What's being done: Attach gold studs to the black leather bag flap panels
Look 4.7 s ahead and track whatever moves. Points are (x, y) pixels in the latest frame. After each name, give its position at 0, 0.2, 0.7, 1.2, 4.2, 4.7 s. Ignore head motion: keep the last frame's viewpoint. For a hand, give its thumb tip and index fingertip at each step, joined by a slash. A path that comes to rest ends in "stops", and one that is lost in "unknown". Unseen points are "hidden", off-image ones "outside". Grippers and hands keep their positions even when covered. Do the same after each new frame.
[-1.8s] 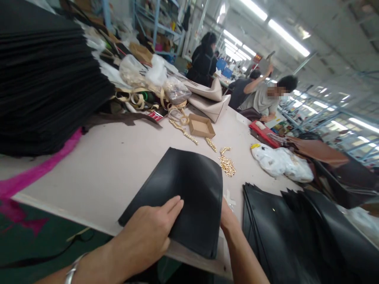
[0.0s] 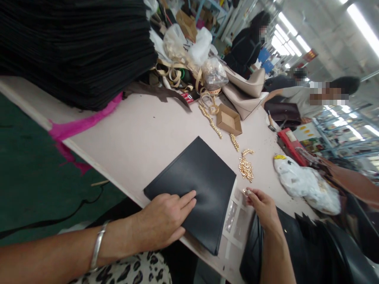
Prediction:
small gold stud: (245, 192) (224, 193) (196, 198) (197, 199) hidden hidden
right hand: (247, 190)/(245, 190) (225, 193)/(225, 191) (198, 196)/(197, 199) (199, 196)/(199, 198) outside outside

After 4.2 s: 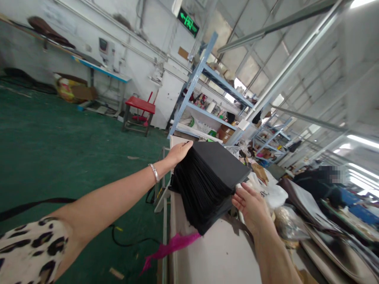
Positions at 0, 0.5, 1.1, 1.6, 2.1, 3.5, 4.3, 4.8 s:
small stack of black leather panels: (218, 163) (217, 160) (245, 212) outside outside stops
left hand: (194, 146)/(191, 146) (194, 144)/(191, 145) (209, 181)/(208, 167) outside outside unknown
right hand: (235, 186)/(240, 183) (232, 169)/(239, 167) (282, 266)/(295, 243) outside unknown

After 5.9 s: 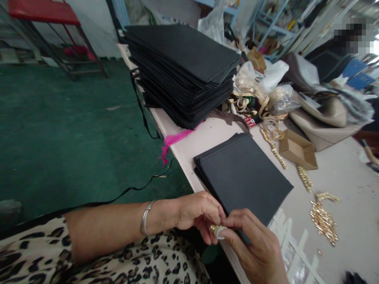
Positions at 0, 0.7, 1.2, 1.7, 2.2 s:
small stack of black leather panels: (244, 178) (244, 178) (243, 181) (251, 168) (251, 171)
handful of gold studs: (215, 230) (213, 210) hidden hidden hidden
left hand: (216, 225)/(225, 226) (218, 209)/(224, 210) (210, 207)/(212, 198) (216, 169)/(217, 162) (215, 171)/(213, 171)
right hand: (223, 229)/(223, 230) (237, 212)/(234, 210) (264, 207)/(265, 202) (251, 185)/(249, 177) (240, 180)/(234, 174)

